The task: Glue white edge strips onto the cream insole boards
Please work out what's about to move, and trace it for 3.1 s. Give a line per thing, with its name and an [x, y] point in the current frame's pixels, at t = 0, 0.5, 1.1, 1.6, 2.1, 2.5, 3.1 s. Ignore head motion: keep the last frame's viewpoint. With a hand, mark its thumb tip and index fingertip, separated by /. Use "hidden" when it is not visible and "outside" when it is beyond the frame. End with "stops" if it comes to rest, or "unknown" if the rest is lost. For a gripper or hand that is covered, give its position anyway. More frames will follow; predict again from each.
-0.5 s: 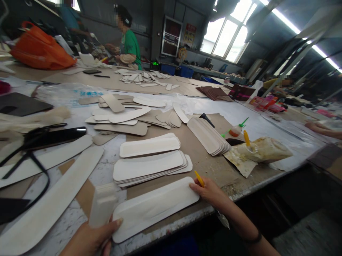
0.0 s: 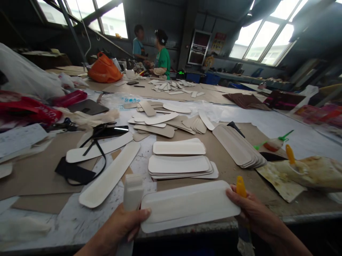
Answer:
yellow-handled glue brush: [243, 210] [229, 193] [219, 145] [213, 161] [215, 163] [218, 159] [212, 145]
bundle of white edge strips: [132, 199] [133, 179] [141, 145] [144, 156] [145, 161] [138, 154] [149, 144]
white edge strip: [190, 206] [180, 193] [179, 149] stops
cream insole board: [190, 206] [180, 193] [179, 148] stops
cream insole board: [179, 164] [179, 164] [179, 164] [177, 167] [178, 172] [181, 176] [181, 176]
stack of cream insole boards: [181, 170] [181, 170] [181, 170] [178, 171] [180, 175] [182, 177] [182, 177]
left hand: [152, 208]/[144, 223] [151, 184]/[147, 196] [152, 152]/[148, 159] [152, 165]/[147, 173] [153, 170]/[149, 178] [151, 162]/[147, 166] [159, 151]/[154, 155]
right hand: [225, 190]/[228, 200] [215, 176]/[219, 188] [214, 145]/[215, 151] [210, 162]/[210, 166] [211, 167]/[212, 169] [215, 161]/[216, 164] [207, 146]/[208, 149]

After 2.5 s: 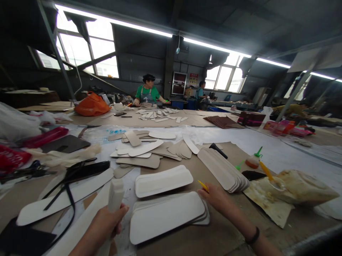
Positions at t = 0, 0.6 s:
yellow-handled glue brush: [204, 187] [196, 172]
bundle of white edge strips: [115, 197] [131, 181]
left hand: [130, 205]/[126, 211] [141, 188]/[136, 194]
right hand: [201, 190]/[204, 194] [192, 174]/[193, 177]

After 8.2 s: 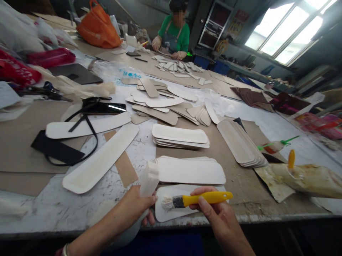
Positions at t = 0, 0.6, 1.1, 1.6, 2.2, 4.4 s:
yellow-handled glue brush: [198, 199] [221, 200] [251, 198] [269, 207] [198, 213] [182, 191]
bundle of white edge strips: [149, 182] [150, 182] [150, 182] [144, 179] [164, 209] hidden
white edge strip: hidden hidden hidden hidden [169, 213] [186, 213]
left hand: [160, 198]/[158, 203] [160, 198]/[154, 201] [161, 195]/[154, 202] [159, 196]/[150, 198] [190, 232]/[178, 253] unknown
right hand: [202, 197]/[195, 196] [220, 198]/[215, 196] [250, 196]/[245, 195] [273, 203]/[261, 201] [179, 216]/[182, 224] [175, 197]/[184, 205]

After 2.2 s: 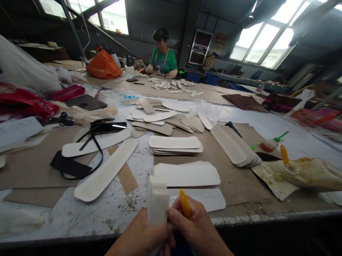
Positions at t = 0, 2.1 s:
yellow-handled glue brush: [185, 205] [177, 193]
white edge strip: [162, 208] [181, 212]
right hand: [168, 207]/[174, 217] [171, 199]/[179, 205]

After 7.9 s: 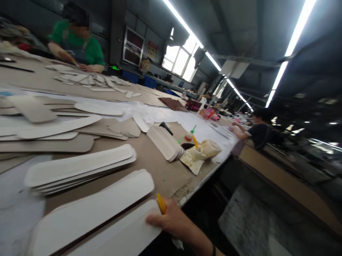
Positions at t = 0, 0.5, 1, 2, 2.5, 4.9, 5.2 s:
yellow-handled glue brush: [162, 206] [167, 192] [154, 153] [96, 201] [96, 201] [120, 227] [134, 221]
bundle of white edge strips: hidden hidden hidden [24, 224] [29, 224] outside outside
cream insole board: [120, 235] [130, 214] [101, 186] [97, 162] stops
white edge strip: [120, 236] [130, 215] [101, 186] [96, 163] stops
white edge strip: hidden hidden hidden hidden hidden outside [114, 234]
right hand: [149, 218]/[153, 215] [157, 193]/[160, 205] [140, 151]/[147, 160] [85, 194]/[97, 199] [87, 194]/[100, 197] [90, 244]/[98, 248] [114, 226]/[118, 233]

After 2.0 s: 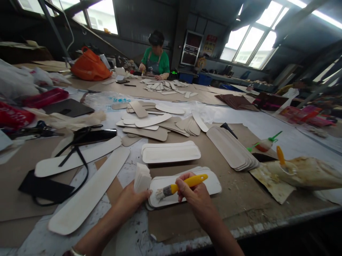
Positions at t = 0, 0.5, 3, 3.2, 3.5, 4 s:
yellow-handled glue brush: [182, 185] [181, 184] [203, 217] [211, 219] [203, 191] [170, 177]
bundle of white edge strips: [142, 179] [143, 180] [160, 217] [161, 223] [163, 230] [164, 241]
white edge strip: hidden hidden [178, 225] [194, 219] [201, 214] [180, 195]
left hand: [151, 190]/[146, 186] [150, 192]/[147, 185] [188, 233]/[186, 228] unknown
right hand: [177, 176]/[179, 182] [177, 177]/[181, 182] [187, 219]/[185, 223] [197, 213]/[194, 219] [189, 198]/[194, 205] [168, 189]/[174, 189]

